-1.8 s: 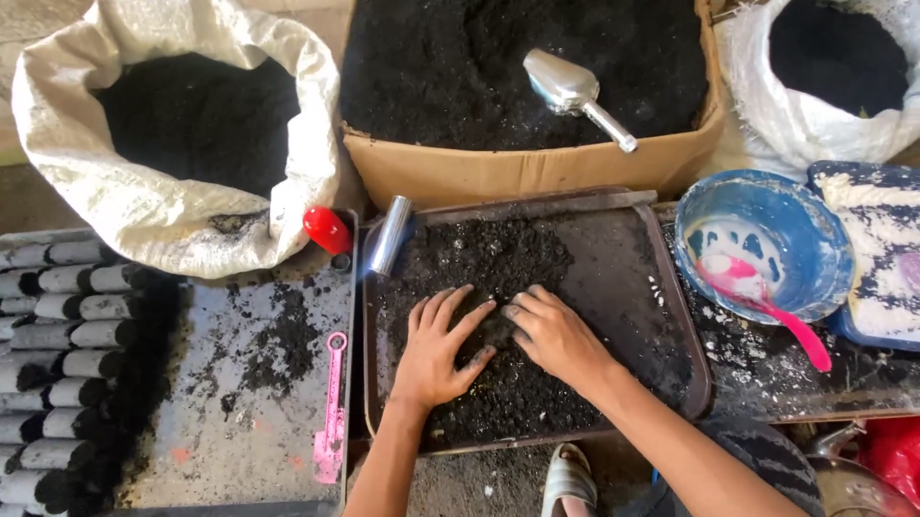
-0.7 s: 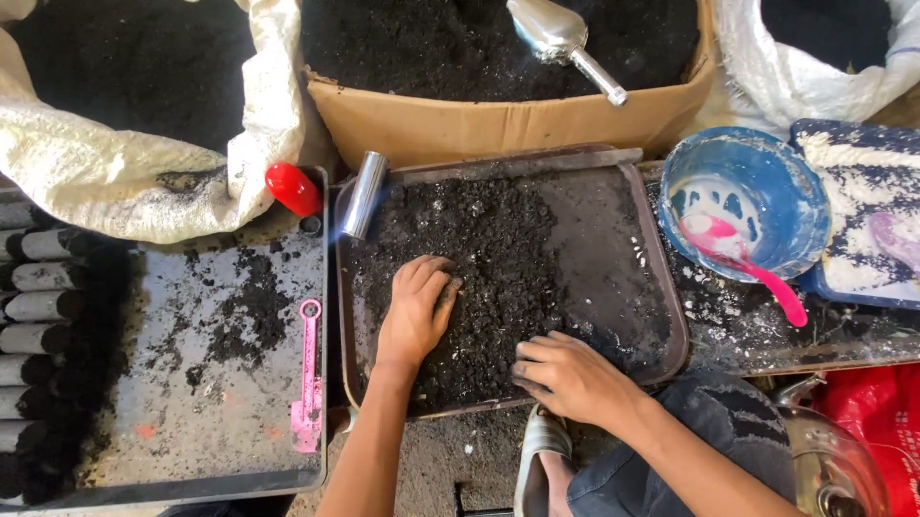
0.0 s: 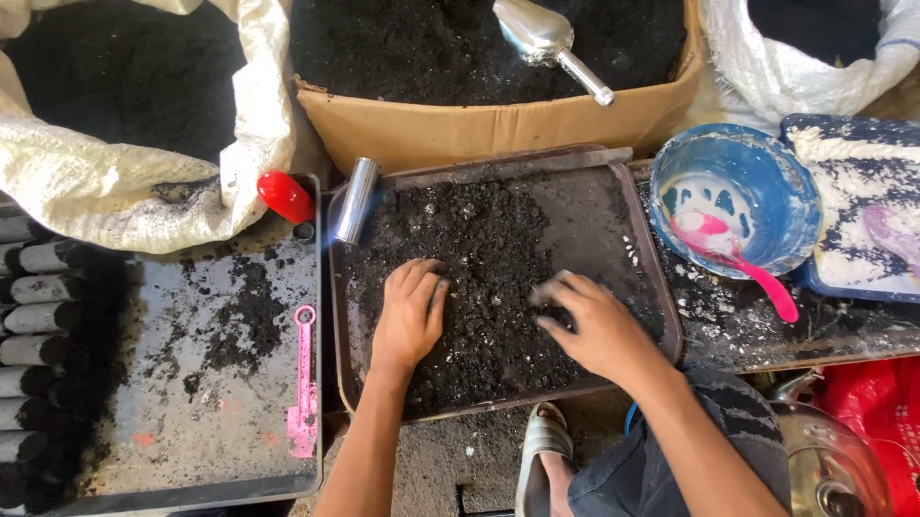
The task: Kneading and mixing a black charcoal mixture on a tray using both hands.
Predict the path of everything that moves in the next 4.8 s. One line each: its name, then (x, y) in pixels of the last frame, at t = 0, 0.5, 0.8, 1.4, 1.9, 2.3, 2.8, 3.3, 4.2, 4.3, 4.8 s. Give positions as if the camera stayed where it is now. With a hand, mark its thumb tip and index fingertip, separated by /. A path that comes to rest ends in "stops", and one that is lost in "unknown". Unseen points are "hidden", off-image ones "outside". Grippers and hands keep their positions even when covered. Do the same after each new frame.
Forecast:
black charcoal mixture: (482, 287) (486, 287) (481, 289) (445, 286) (444, 286) (440, 287) (449, 284) (473, 297) (494, 286) stops
left hand: (447, 282)/(442, 289) (447, 284)/(445, 290) (448, 286)/(444, 288) (430, 276)/(421, 243) (419, 285)/(424, 265) (410, 288)/(423, 277) (417, 276)/(408, 243) (423, 314)/(376, 283) (489, 285)/(475, 276) (487, 282)/(473, 276) (484, 268)/(417, 225)
right hand: (538, 327)/(538, 303) (574, 364)/(572, 287) (521, 328)/(534, 261) (432, 309)/(424, 237) (436, 295)/(436, 278) (444, 297)/(431, 266) (431, 275)/(431, 245) (509, 312)/(507, 291) (523, 260)/(526, 248) (525, 263)/(530, 245) (535, 259)/(525, 239)

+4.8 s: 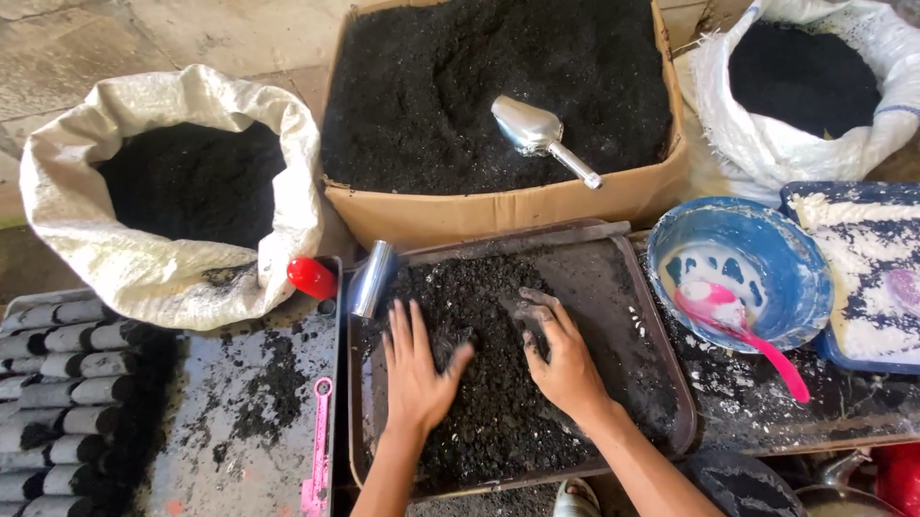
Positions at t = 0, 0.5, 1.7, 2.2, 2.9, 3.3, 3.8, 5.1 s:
left hand: (475, 343)/(417, 300) (432, 280)/(395, 257) (459, 337)/(446, 345) (479, 366)/(482, 386) (462, 392)/(457, 402) (471, 392)/(445, 426) (451, 381)/(451, 367) (453, 391)/(454, 368)
right hand: (527, 332)/(516, 313) (530, 319)/(521, 310) (498, 344)/(490, 342) (494, 350)/(488, 339) (486, 349)/(483, 335) (462, 359)/(465, 344) (472, 347)/(465, 328) (487, 365)/(474, 360)

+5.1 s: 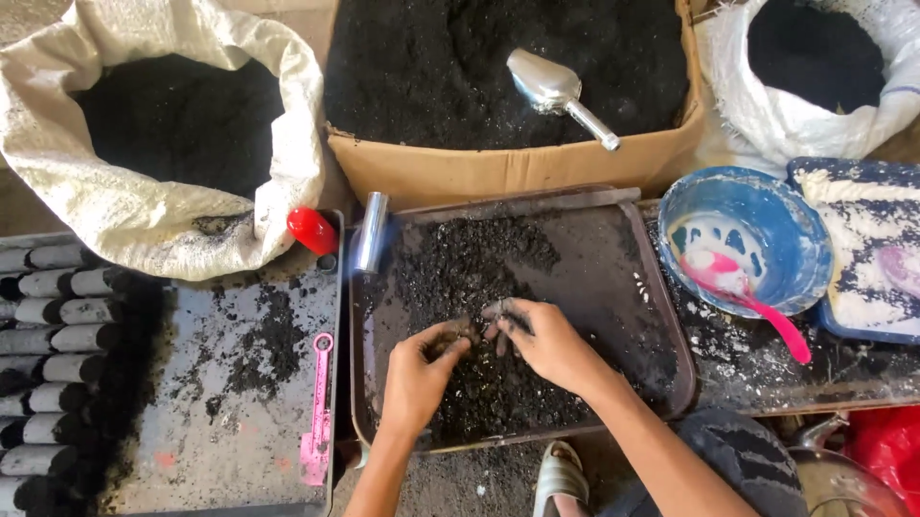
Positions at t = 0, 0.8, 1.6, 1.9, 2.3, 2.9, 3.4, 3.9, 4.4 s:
black charcoal mixture: (482, 325) (481, 326) (486, 323) (479, 325) (488, 327) (473, 327) (472, 331) (460, 333) (470, 330)
left hand: (465, 349)/(465, 327) (455, 343)/(471, 333) (464, 351)/(443, 303) (463, 349)/(445, 305) (463, 351)/(443, 307) (465, 350)/(446, 308) (436, 342)/(434, 321) (423, 335)/(408, 308) (426, 335)/(413, 306)
right hand: (500, 324)/(485, 320) (508, 328)/(497, 317) (501, 262)/(508, 228) (519, 300)/(498, 276) (540, 342)/(544, 310) (487, 326)/(484, 320) (431, 280)/(446, 243) (442, 315)/(447, 304) (468, 294)/(458, 284)

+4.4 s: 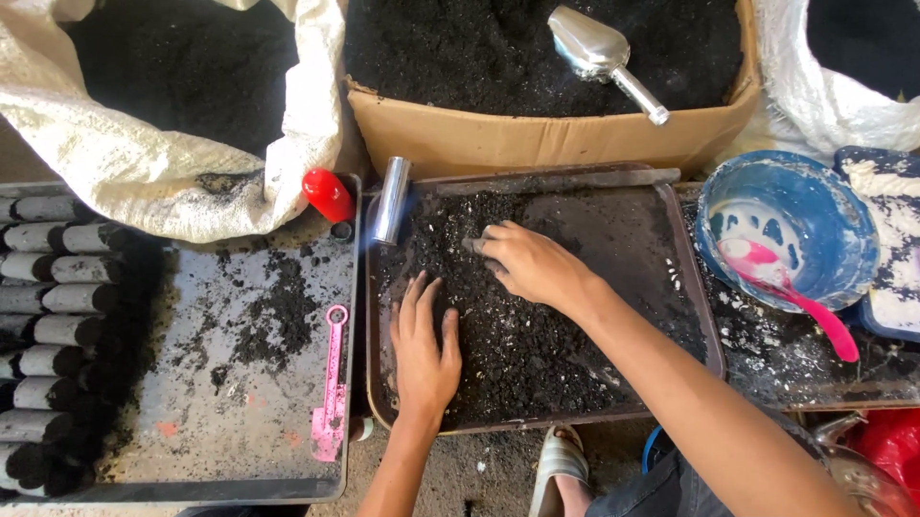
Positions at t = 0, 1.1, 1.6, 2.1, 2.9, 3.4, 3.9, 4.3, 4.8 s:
black charcoal mixture: (496, 309) (495, 307) (499, 308) (515, 309) (506, 305) stops
left hand: (452, 312)/(439, 281) (457, 313)/(445, 285) (464, 318)/(446, 287) (460, 316)/(454, 296) stops
right hand: (496, 271)/(485, 259) (475, 250)/(473, 253) (471, 249)/(475, 248) (556, 323)/(538, 274) (525, 291)/(530, 293) (534, 287)/(522, 291) (523, 291)/(524, 280) (528, 299)/(520, 296) (542, 318)/(540, 296)

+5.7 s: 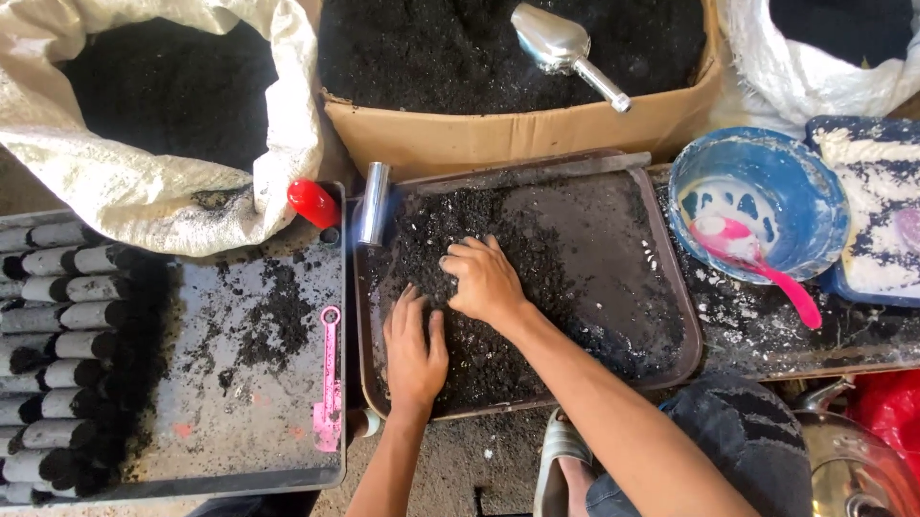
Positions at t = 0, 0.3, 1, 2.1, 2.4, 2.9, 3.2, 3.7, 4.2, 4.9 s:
left hand: (437, 313)/(431, 303) (442, 318)/(437, 306) (434, 319)/(432, 299) (430, 311)/(428, 300) (432, 312)/(426, 297) (432, 314)/(427, 294) (429, 314)/(423, 292) (428, 314)/(420, 291) (427, 313)/(419, 292) (417, 312)/(411, 291)
right hand: (453, 298)/(449, 277) (450, 287)/(438, 268) (464, 347)/(470, 281) (447, 300)/(447, 281) (447, 303)/(450, 279) (554, 394)/(515, 293) (491, 339)/(482, 261) (469, 385)/(463, 293) (544, 395)/(508, 304) (469, 412)/(452, 313)

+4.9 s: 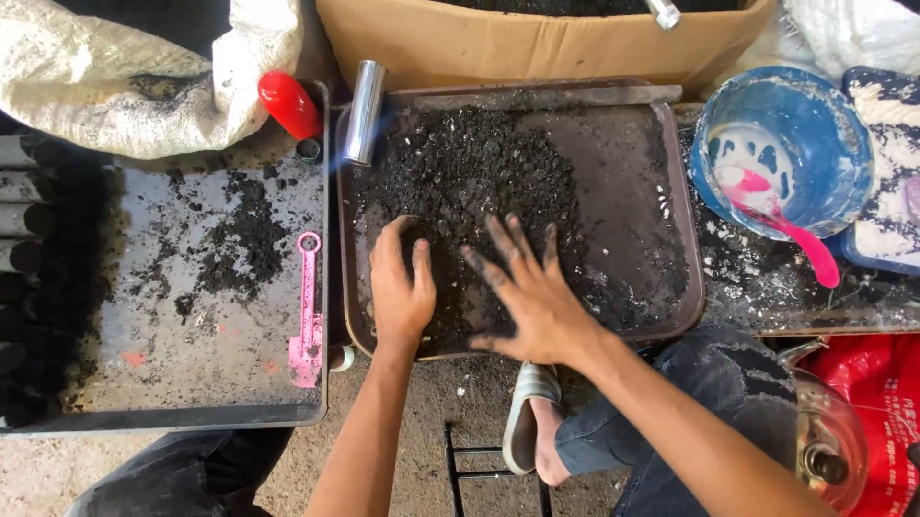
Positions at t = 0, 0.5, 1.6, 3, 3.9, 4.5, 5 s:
black charcoal mixture: (477, 215) (472, 214) (479, 211) (496, 227) stops
left hand: (418, 243)/(409, 218) (415, 241)/(402, 215) (476, 186)/(470, 194) (440, 223)/(437, 195) (456, 224)/(442, 197) (449, 224)/(442, 198) (447, 223)/(443, 200)
right hand: (469, 353)/(459, 245) (476, 277)/(476, 191) (480, 230)/(482, 199) (471, 212)/(484, 208) (471, 192)/(480, 186) (490, 232)/(504, 195) (475, 182)/(480, 175)

